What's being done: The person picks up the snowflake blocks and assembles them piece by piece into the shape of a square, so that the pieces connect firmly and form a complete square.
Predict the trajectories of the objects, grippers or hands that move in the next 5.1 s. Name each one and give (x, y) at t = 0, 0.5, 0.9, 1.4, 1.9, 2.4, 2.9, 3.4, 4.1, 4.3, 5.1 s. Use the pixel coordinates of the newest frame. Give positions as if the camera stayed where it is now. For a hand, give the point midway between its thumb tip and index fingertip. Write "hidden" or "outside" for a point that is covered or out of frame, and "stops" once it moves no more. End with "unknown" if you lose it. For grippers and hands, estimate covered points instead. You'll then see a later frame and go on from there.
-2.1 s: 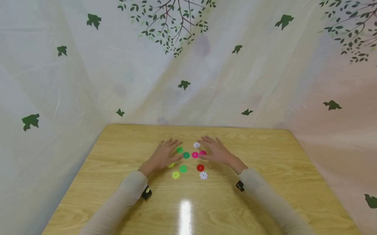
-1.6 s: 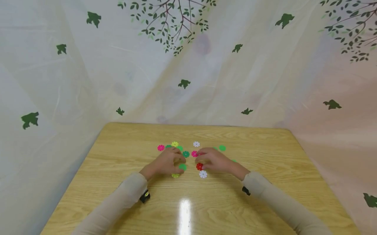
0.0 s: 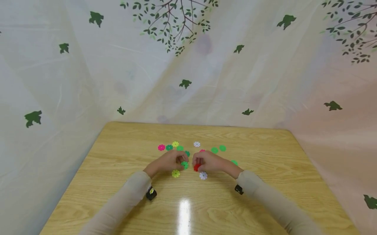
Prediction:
light green snowflake block: (185, 165) (187, 155) (188, 147) (188, 142) (189, 140) (191, 139) (191, 138) (188, 139) (182, 141) stops
red snowflake block: (197, 167) (197, 155) (195, 145) (195, 140) (194, 137) (196, 136) (196, 136) (195, 139) (188, 142) stops
left hand: (186, 166) (188, 153) (188, 145) (187, 141) (188, 138) (189, 137) (190, 137) (189, 139) (185, 141) stops
right hand: (197, 168) (198, 154) (197, 146) (196, 141) (196, 138) (196, 135) (196, 136) (194, 140) (197, 156) (196, 159) (196, 153)

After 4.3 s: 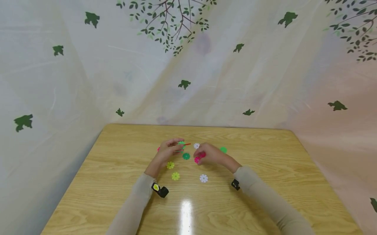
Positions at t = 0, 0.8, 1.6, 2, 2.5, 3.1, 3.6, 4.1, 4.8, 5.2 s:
pink snowflake block: (198, 159) (196, 155) (196, 141) (196, 140) (195, 139) (194, 138) (193, 139) (190, 141) (188, 140) (185, 142)
right hand: (196, 161) (195, 155) (197, 140) (197, 139) (195, 139) (195, 139) (195, 139) (192, 140) (191, 139) (198, 146)

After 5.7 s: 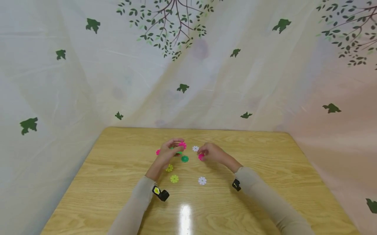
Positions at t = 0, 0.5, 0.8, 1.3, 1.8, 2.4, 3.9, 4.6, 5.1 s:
pink snowflake block: (183, 146) (181, 146) (182, 145) (183, 147) (184, 146) (187, 145) (190, 146) (190, 147) (184, 148)
pink snowflake block: (201, 157) (201, 157) (201, 157) (201, 156) (198, 149) (196, 142) (194, 143) (193, 143) (188, 144)
left hand: (184, 144) (183, 144) (184, 144) (185, 145) (187, 145) (190, 144) (194, 143) (191, 142) (184, 143)
right hand: (200, 157) (200, 157) (200, 158) (200, 156) (198, 149) (197, 141) (197, 141) (195, 142) (195, 149)

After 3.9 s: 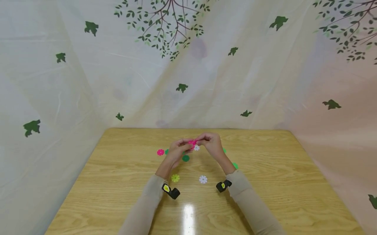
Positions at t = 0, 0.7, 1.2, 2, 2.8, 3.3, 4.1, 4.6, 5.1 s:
pink snowflake block: (190, 146) (189, 146) (184, 148) (179, 146) (180, 147) (183, 149) (183, 148) hidden hidden
pink snowflake block: (194, 142) (193, 142) (188, 143) (182, 142) (182, 145) (186, 146) stops
white snowflake block: (203, 179) (203, 179) (203, 179) (202, 179) (199, 164) (198, 144) (195, 142) stops
left hand: (193, 143) (191, 142) (184, 142) (181, 141) (183, 145) (187, 147) (188, 147) (188, 145) (189, 144)
right hand: (196, 140) (195, 141) (194, 148) (201, 180) (198, 163) (198, 143) (195, 140) stops

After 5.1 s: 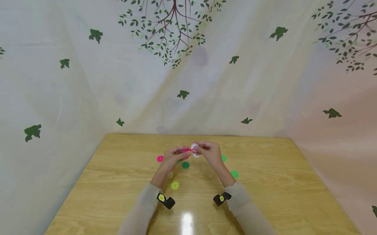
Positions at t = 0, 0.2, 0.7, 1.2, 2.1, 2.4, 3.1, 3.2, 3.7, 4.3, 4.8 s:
light green snowflake block: hidden hidden hidden (179, 165) (174, 166) (174, 166) (171, 166) (171, 167) (171, 170) (174, 173) (176, 172)
pink snowflake block: hidden hidden hidden (185, 155) (177, 155) (178, 155) (174, 155) (173, 156) (173, 159) (177, 161) (179, 161)
pink snowflake block: (188, 150) (188, 147) (190, 146) (188, 148) hidden hidden (175, 150) (174, 150) (175, 153) hidden hidden
white snowflake block: (194, 148) (194, 144) (194, 142) (189, 143) (180, 144) (179, 144) (175, 144) (174, 144) (176, 147) (180, 149) (182, 149)
dark green snowflake block: (186, 165) (186, 165) (186, 165) (186, 165) (186, 165) (186, 165) (184, 165) (184, 165) (187, 162) (189, 152) (189, 150)
left hand: (190, 150) (190, 147) (191, 147) (189, 145) (181, 146) (180, 146) (176, 145) (176, 145) (176, 147) (181, 148) (183, 147)
right hand: (195, 144) (195, 142) (195, 140) (191, 141) (195, 150) (194, 153) (185, 163) (184, 164) (188, 162) (190, 151) (190, 150)

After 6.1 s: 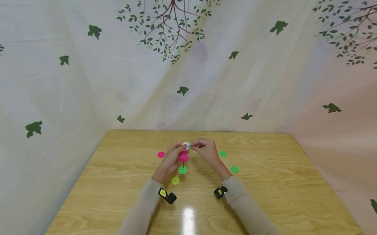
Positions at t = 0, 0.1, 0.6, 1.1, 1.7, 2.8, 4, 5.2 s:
light green snowflake block: (183, 170) (185, 170) (182, 168) (178, 168) (176, 168) (172, 166) (174, 165) (177, 165)
pink snowflake block: (184, 157) (185, 158) (185, 156) (182, 157) (179, 157) (174, 155) (176, 154) (180, 155)
white snowflake block: (186, 146) (186, 146) (186, 144) (183, 143) (180, 144) (172, 142) (175, 142) (180, 142)
dark green snowflake block: (190, 146) (190, 147) (190, 145) (188, 145) (186, 145) (179, 143) (181, 142) (187, 143)
white snowflake block: (195, 151) (195, 151) (195, 151) (195, 151) (195, 151) (195, 150) (190, 142) (191, 142)

